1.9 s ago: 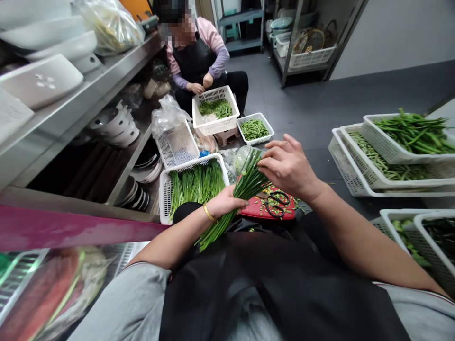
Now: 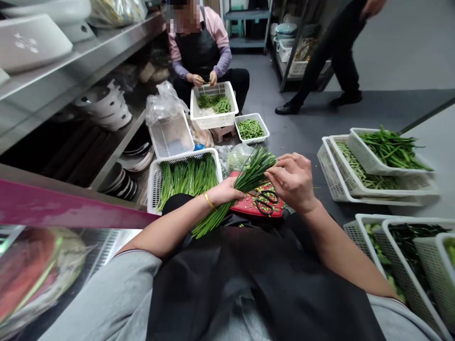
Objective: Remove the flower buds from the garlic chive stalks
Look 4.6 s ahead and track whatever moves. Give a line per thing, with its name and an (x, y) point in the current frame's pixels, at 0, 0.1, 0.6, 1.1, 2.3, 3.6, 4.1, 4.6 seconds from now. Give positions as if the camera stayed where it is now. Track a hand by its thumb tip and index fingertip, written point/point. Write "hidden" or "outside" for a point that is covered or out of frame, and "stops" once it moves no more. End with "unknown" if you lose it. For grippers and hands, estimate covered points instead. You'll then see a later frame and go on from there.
bunch of garlic chives: (235, 191) (235, 192) (236, 196) (241, 189) (240, 192) (248, 198) (249, 197) (245, 202)
left hand: (248, 198)/(246, 195) (248, 200)/(248, 195) (250, 201)/(249, 195) (256, 198)/(254, 192) (261, 196)/(253, 193) (261, 215)/(252, 209) (265, 208)/(258, 206) (258, 219)/(247, 215)
right hand: (265, 175)/(267, 176) (273, 168)/(272, 172) (255, 176)/(252, 179) (288, 160)/(284, 156) (263, 176)/(262, 180) (276, 179)/(275, 176) (282, 183)/(280, 185) (284, 180)/(283, 186)

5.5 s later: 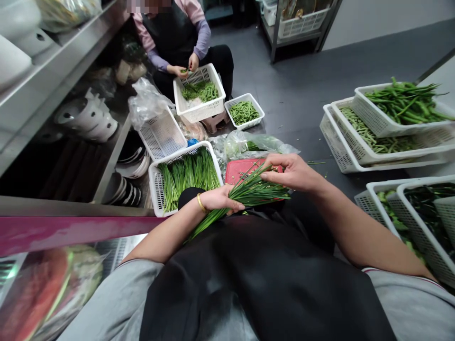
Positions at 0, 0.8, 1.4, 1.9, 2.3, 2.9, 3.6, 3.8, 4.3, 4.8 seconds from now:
bunch of garlic chives: (232, 197) (229, 198) (227, 193) (226, 195) (226, 196) (225, 194) stops
left hand: (247, 213)/(240, 207) (243, 215)/(234, 208) (244, 207)/(234, 204) (244, 207)/(233, 205) (245, 209)/(232, 207) (243, 203)/(231, 204) (240, 205)/(229, 206) (238, 205)/(227, 207) (238, 204)/(227, 204) (239, 200)/(227, 203)
right hand: (260, 175)/(260, 180) (256, 170)/(260, 174) (293, 153)/(286, 155) (264, 179)/(262, 174) (266, 179)/(264, 179) (272, 157)/(274, 164) (262, 177)/(260, 176) (263, 179)/(261, 178) (267, 176)/(263, 176) (288, 151)/(282, 151)

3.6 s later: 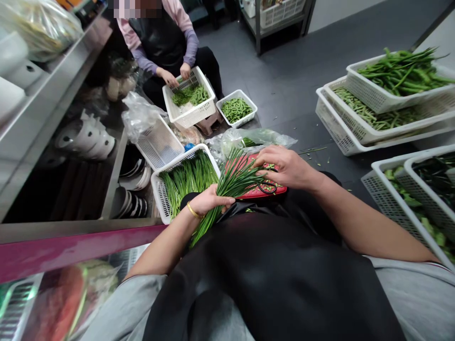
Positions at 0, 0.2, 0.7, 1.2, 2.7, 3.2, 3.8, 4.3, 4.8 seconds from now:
left hand: (238, 203)/(228, 206) (236, 203)/(226, 206) (235, 202)/(226, 204) (237, 198)/(226, 202) (224, 191)/(231, 177) (226, 200)/(237, 190) (221, 199)/(232, 191) (214, 199)/(227, 192) (219, 200)/(235, 192)
right hand: (256, 172)/(254, 171) (257, 174)/(255, 173) (261, 170)/(257, 171) (278, 143)/(272, 143) (302, 154)/(296, 150) (256, 181)/(253, 185) (269, 197)/(265, 199) (287, 189)/(288, 188) (252, 202)/(258, 206)

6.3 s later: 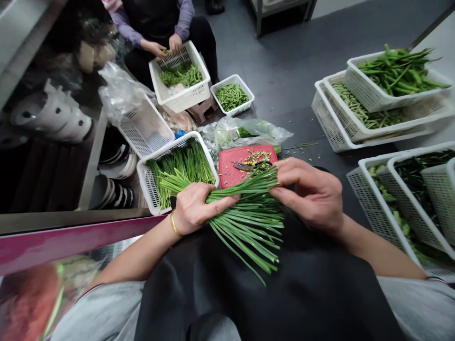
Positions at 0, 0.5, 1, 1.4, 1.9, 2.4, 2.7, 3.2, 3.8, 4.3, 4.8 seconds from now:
bunch of garlic chives: (219, 198) (217, 198) (215, 198) (216, 197) (186, 180) (199, 185) (201, 188) (210, 189) (213, 209) (213, 208) (176, 176)
left hand: (220, 202)/(237, 194) (218, 202)/(232, 191) (219, 202)/(232, 190) (222, 202)/(233, 190) (206, 187)/(207, 183) (210, 187)/(213, 183) (218, 196)/(208, 199) (224, 197)/(212, 200) (209, 227)/(220, 220) (215, 228)/(219, 218) (180, 181)/(183, 187)
right hand: (268, 189)/(270, 194) (281, 192)/(275, 195) (258, 194)/(252, 191) (258, 192)/(255, 197) (268, 165)/(260, 162) (237, 167)/(236, 168) (236, 166)/(240, 174) (238, 152)/(242, 163) (247, 154)/(257, 169) (230, 168)/(235, 175) (258, 167)/(258, 164)

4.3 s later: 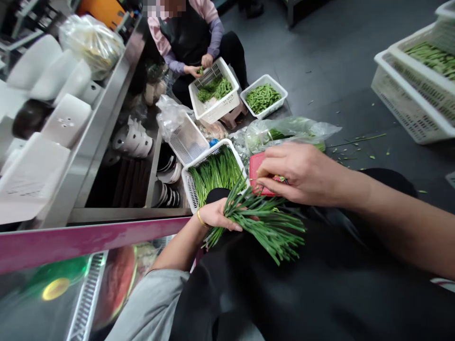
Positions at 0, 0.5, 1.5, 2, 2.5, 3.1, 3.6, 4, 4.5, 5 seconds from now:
bunch of garlic chives: (242, 213) (207, 182) (229, 158) (166, 147) (217, 175) (223, 174) (220, 172) (215, 171) stops
left hand: (242, 235)/(247, 224) (210, 188)/(214, 192) (228, 154)/(239, 147) (180, 142)/(175, 142) (220, 169)/(217, 167) (221, 169)/(217, 167) (225, 163)/(217, 159) (243, 184)/(244, 186) (255, 165)/(259, 165) (269, 142)/(272, 126)
right hand: (253, 176)/(260, 183) (290, 171)/(291, 167) (230, 166)/(232, 174) (247, 154)/(252, 155) (258, 166)/(260, 168) (232, 167)/(234, 169) (271, 153)/(272, 152) (264, 180)/(269, 184) (282, 139)/(283, 143) unknown

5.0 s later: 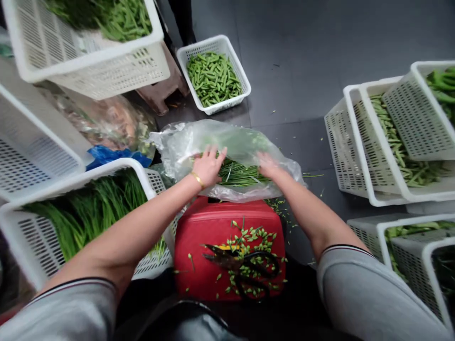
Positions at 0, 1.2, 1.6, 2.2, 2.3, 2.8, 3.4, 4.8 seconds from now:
bunch of garlic chives with buds: (243, 174) (245, 180) (243, 175) (247, 171) (249, 166) (263, 168) hidden hidden
clear plastic bag of chives: (238, 161) (231, 171) (231, 171) (234, 172) (236, 171) (235, 168) (243, 165) (243, 165)
left hand: (219, 182)/(227, 154) (224, 220)/(220, 226) (225, 222)/(221, 229) (227, 216)/(223, 223) (228, 217)/(223, 223) (234, 208)/(227, 209) (243, 223)/(241, 214) outside

